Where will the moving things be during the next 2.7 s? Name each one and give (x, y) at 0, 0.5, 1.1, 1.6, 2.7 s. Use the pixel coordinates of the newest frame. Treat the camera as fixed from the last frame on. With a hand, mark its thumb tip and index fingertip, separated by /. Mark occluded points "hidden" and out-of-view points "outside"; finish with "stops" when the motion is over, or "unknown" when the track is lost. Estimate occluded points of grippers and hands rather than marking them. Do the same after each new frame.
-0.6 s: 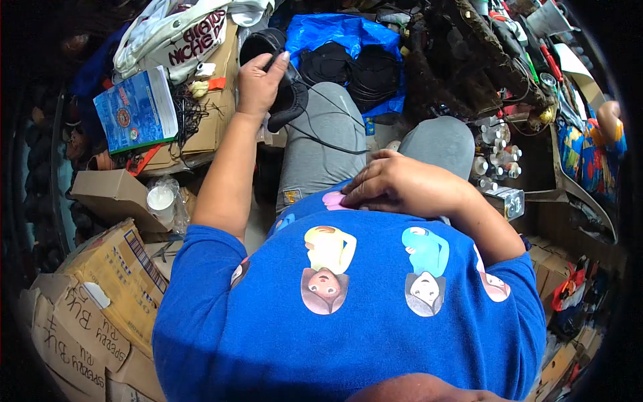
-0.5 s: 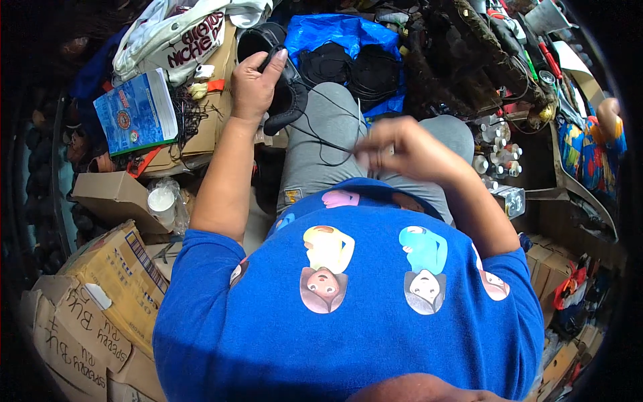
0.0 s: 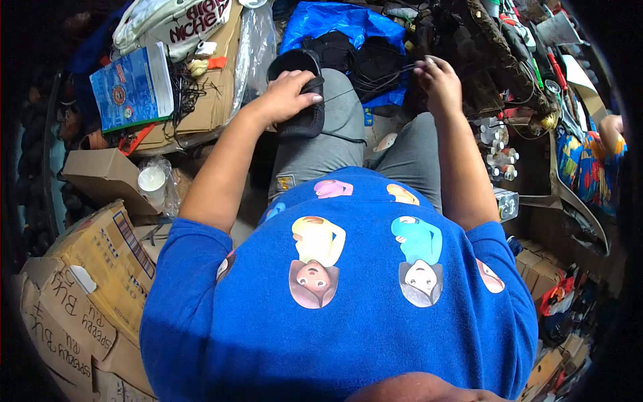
black shoe: (299, 95) (305, 95) (304, 97) (312, 99) (318, 100)
black lacing cord: (369, 83) (422, 96) (340, 106) (350, 104) (357, 107)
left hand: (317, 100)/(314, 81) (313, 102)/(308, 88) (310, 105)/(301, 100) (325, 99)/(339, 92) (330, 105)/(348, 97)
right hand: (426, 58)/(423, 54) (517, 83)/(515, 77) (351, 108)/(341, 100) (354, 108)/(351, 105) (361, 113)/(357, 110)

